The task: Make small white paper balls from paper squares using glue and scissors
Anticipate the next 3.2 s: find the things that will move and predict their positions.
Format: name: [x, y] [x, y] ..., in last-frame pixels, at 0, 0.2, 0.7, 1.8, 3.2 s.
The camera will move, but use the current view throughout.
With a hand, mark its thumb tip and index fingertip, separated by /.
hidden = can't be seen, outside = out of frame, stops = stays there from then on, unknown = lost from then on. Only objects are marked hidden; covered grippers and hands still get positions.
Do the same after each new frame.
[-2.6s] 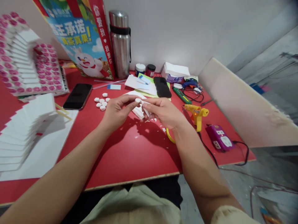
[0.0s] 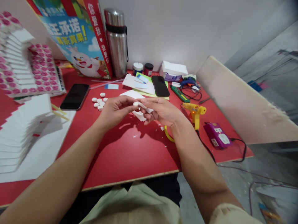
right hand: [140, 100]/[137, 106] [139, 107]/[135, 106] [139, 103]/[141, 108] [142, 108]/[140, 113] [140, 99]/[139, 103]

